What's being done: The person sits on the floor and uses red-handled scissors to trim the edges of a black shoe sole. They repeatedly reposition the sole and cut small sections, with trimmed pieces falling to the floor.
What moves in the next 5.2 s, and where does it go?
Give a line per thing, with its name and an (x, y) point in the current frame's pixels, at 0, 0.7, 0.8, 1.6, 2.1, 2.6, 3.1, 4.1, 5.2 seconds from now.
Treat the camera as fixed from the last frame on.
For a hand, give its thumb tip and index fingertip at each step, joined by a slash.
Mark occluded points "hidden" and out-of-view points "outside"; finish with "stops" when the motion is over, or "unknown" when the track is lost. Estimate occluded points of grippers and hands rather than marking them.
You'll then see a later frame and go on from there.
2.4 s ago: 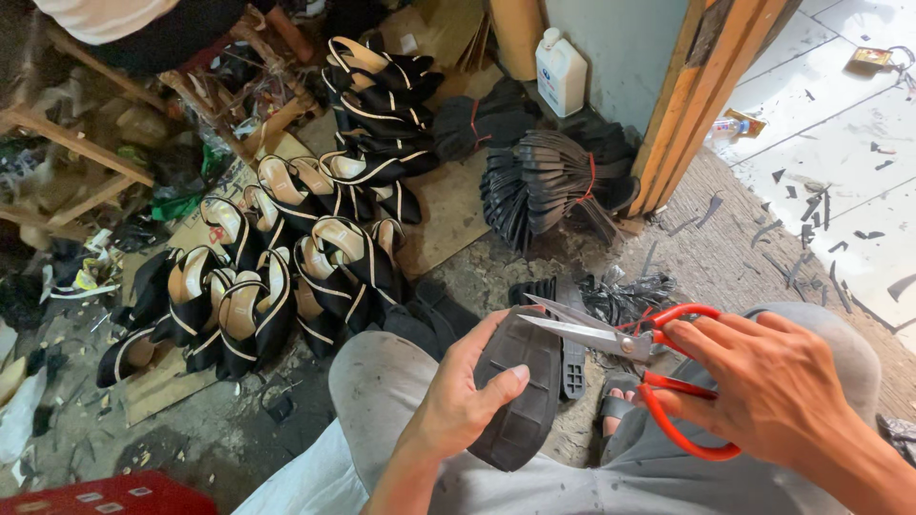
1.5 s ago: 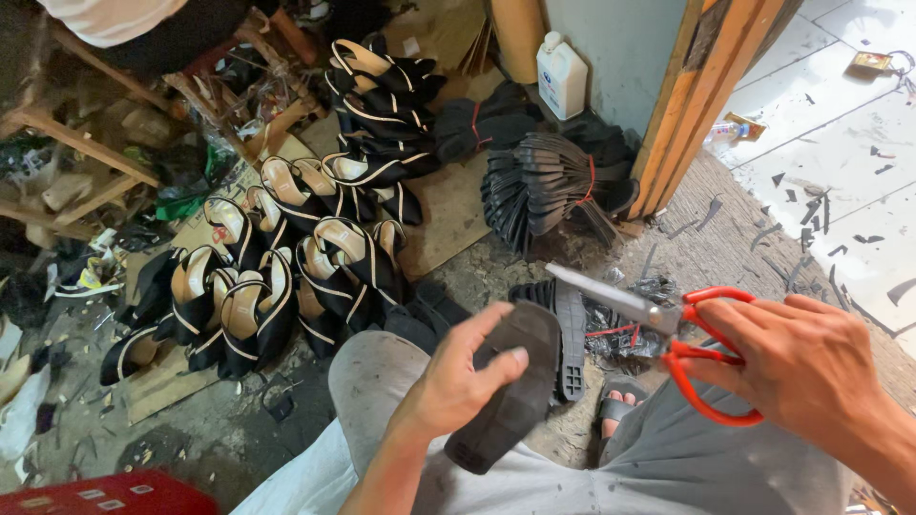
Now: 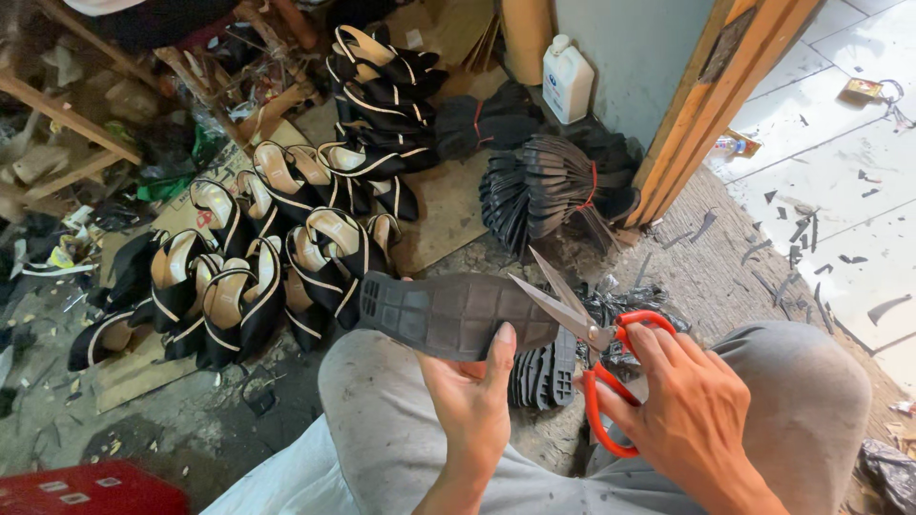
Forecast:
red-handled scissors: (598, 338) (594, 352) (591, 352) (588, 352) (593, 352) (597, 353) (589, 366) (592, 381) (609, 359)
black rubber shoe sole: (458, 315) (453, 309) (449, 310) (463, 325) (467, 331) (458, 333) (457, 327) (488, 352) (500, 394)
left hand: (504, 335)/(428, 297) (487, 339)/(451, 292) (482, 339)/(447, 294) (500, 361)/(469, 316) (505, 371)/(474, 322) (467, 344)/(466, 318) (494, 347)/(459, 309) (448, 321)/(455, 316) (499, 358)/(507, 337)
right hand: (587, 382)/(632, 331) (597, 401)/(627, 340) (595, 404)/(624, 347) (603, 402)/(624, 349) (604, 398)/(625, 348) (611, 397)/(636, 354) (596, 411)/(622, 364) (604, 428)/(625, 372) (627, 405)/(649, 352)

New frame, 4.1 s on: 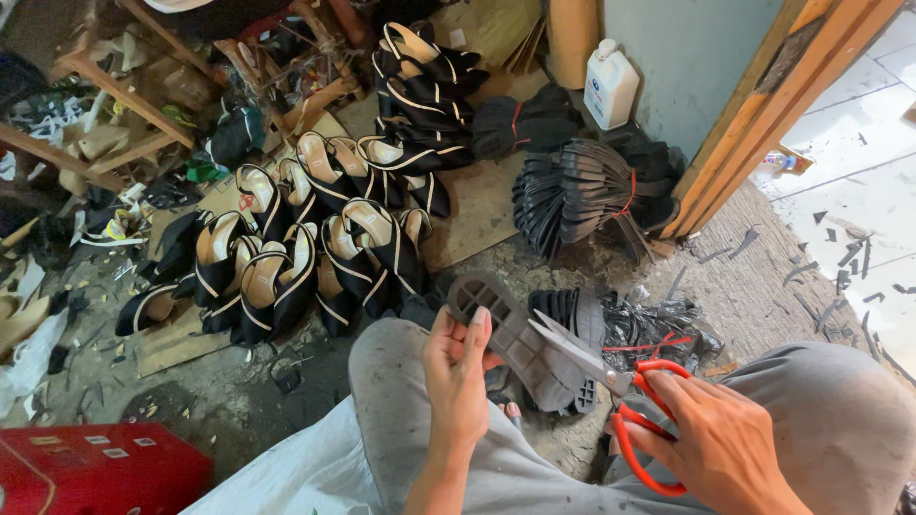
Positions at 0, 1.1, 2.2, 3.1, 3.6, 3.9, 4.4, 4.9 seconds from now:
red-handled scissors: (617, 382) (636, 362) (690, 368) (635, 380) (621, 373) (621, 372) (626, 374) (660, 357)
black rubber shoe sole: (520, 343) (527, 383) (533, 397) (438, 312) (454, 305) (454, 296) (464, 298) (473, 306)
left hand: (484, 310)/(490, 306) (531, 349)/(539, 330) (557, 373)/(577, 352) (530, 324)/(456, 271) (520, 336)/(456, 269) (517, 329)/(483, 292) (513, 340)/(479, 277) (487, 324)/(474, 285)
right hand: (625, 428)/(650, 376) (651, 408)/(676, 360) (722, 419)/(734, 353) (628, 419)/(664, 376) (618, 416)/(653, 373) (618, 415)/(658, 367) (630, 420)/(661, 370) (645, 402)/(685, 370)

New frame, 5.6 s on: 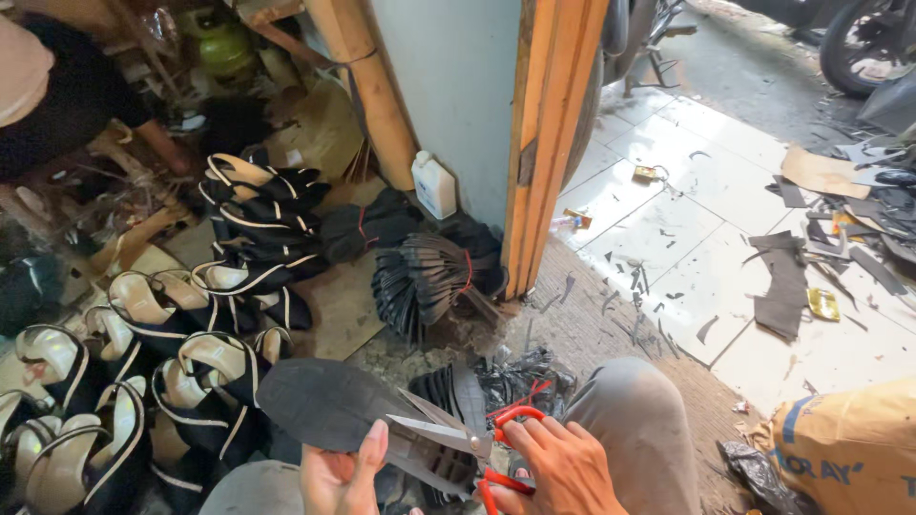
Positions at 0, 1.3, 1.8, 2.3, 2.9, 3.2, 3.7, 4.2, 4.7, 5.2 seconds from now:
red-handled scissors: (482, 446) (483, 428) (496, 421) (507, 380) (534, 355) (543, 349) (549, 357) (507, 457) (471, 452) (478, 465)
black rubber shoe sole: (369, 425) (382, 430) (382, 427) (367, 418) (302, 413) stops
black rubber shoe sole: (469, 403) (469, 403) (469, 403) (469, 403) (465, 407) (472, 403) (451, 355) (344, 457) (370, 464) (359, 471)
left hand: (377, 432)/(347, 399) (416, 436)/(388, 414) (411, 435)/(389, 411) (380, 429)/(353, 395) (492, 391)/(466, 365) (471, 412)/(443, 370) (473, 359)/(460, 353) (343, 438)/(342, 422) (372, 446)/(370, 427) (361, 450)/(358, 436)
right hand: (498, 489)/(506, 427) (493, 471)/(510, 417) (503, 464)/(519, 419) (512, 419)/(529, 387) (529, 381)/(520, 373) (535, 372)/(531, 367) (542, 385)/(542, 370) (512, 495)/(518, 435) (477, 503)/(495, 434) (483, 514)/(499, 452)

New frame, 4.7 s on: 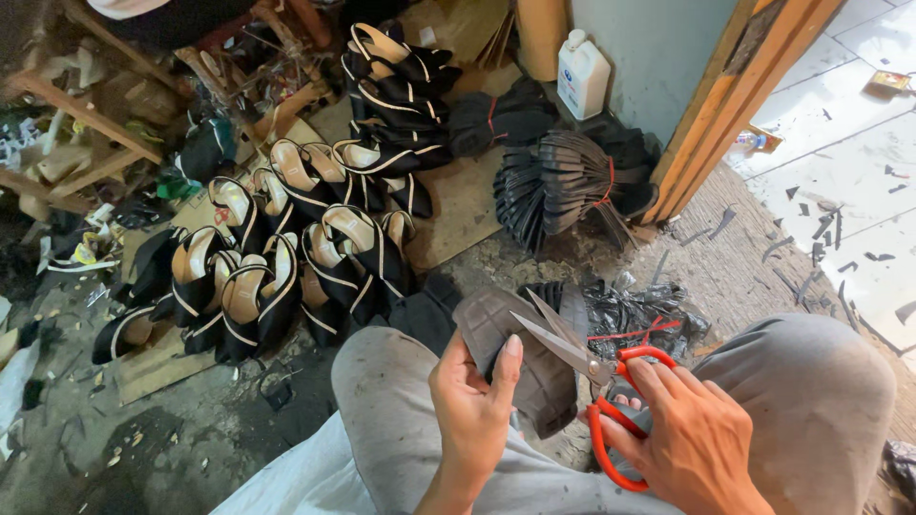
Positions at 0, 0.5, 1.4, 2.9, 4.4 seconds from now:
red-handled scissors: (600, 372) (604, 385) (620, 354) (663, 356) (617, 369)
black rubber shoe sole: (518, 360) (510, 369) (540, 374) (588, 397) (475, 339)
left hand: (513, 343)/(510, 325) (502, 344)/(498, 331) (526, 351)/(524, 327) (559, 380)/(571, 324) (505, 331)/(429, 286)
right hand: (598, 419)/(630, 362) (602, 430)/(630, 379) (621, 404)/(652, 354) (681, 405)/(709, 344) (615, 416)/(639, 360)

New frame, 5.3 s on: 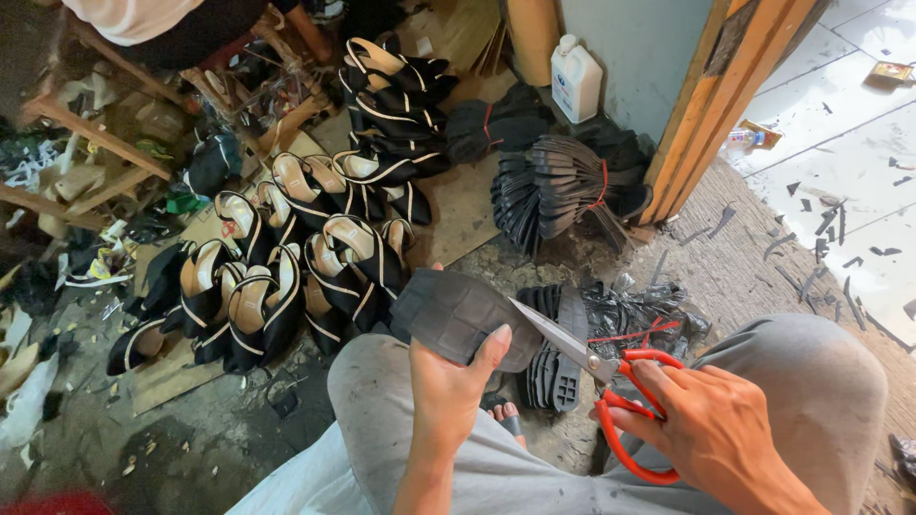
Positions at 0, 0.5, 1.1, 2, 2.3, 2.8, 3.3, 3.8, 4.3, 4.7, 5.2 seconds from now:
red-handled scissors: (603, 369) (588, 355) (586, 364) (594, 361) (622, 355) (591, 364) (602, 367) (601, 373) (590, 366) (585, 357) (590, 349)
black rubber shoe sole: (464, 320) (486, 336) (473, 331) (476, 331) (466, 311) (477, 328) (482, 323) (494, 330) (498, 347) (514, 355) (519, 362)
left hand: (508, 331)/(477, 291) (535, 360)/(475, 283) (510, 340)/(492, 328) (515, 347)/(496, 326) (489, 348)/(481, 310) (514, 357)/(485, 312) (480, 335)/(477, 323) (511, 345)/(453, 299) (485, 338)/(453, 303) (505, 341)/(485, 314) (520, 350)/(495, 310)
right hand: (608, 416)/(631, 371) (593, 402)/(622, 349) (590, 410)/(620, 356) (599, 409)/(624, 359) (612, 396)/(647, 366) (600, 411)/(620, 351) (609, 411)/(628, 362) (613, 418)/(627, 363) (599, 411)/(617, 360) (587, 406)/(616, 356) (594, 400)/(623, 347)

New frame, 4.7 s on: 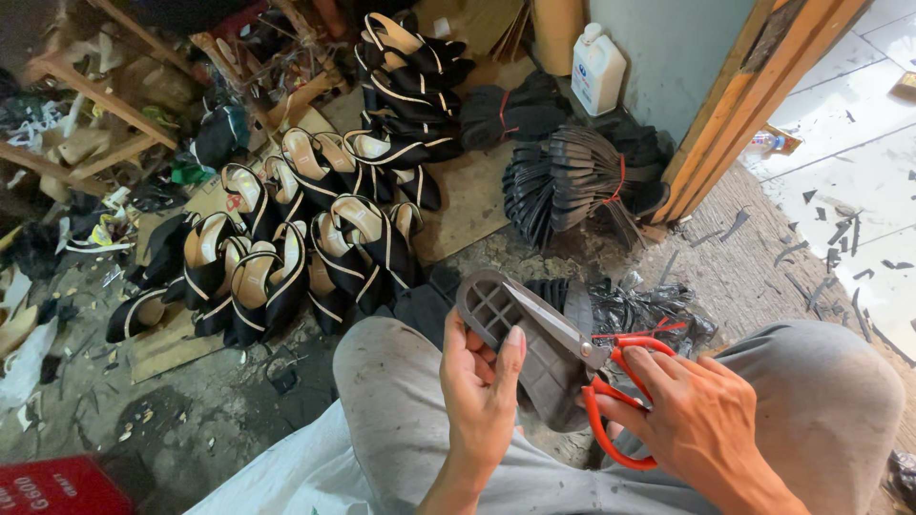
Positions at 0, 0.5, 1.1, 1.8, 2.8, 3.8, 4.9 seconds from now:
red-handled scissors: (594, 353) (601, 346) (623, 346) (669, 347) (687, 352) (616, 368) (619, 357)
black rubber shoe sole: (525, 348) (531, 355) (527, 353) (533, 366) (536, 373) (420, 289) (449, 285)
left hand: (518, 333)/(498, 304) (533, 343)/(509, 301) (535, 340)/(532, 296) (545, 354)/(565, 295) (542, 368)/(577, 319) (505, 307)/(444, 285) (508, 319)/(460, 276)
right hand: (593, 402)/(626, 355) (601, 397)/(634, 346) (631, 400)/(657, 346) (691, 397)/(717, 339) (724, 399)/(742, 334) (603, 409)/(636, 358) (619, 403)/(650, 352)

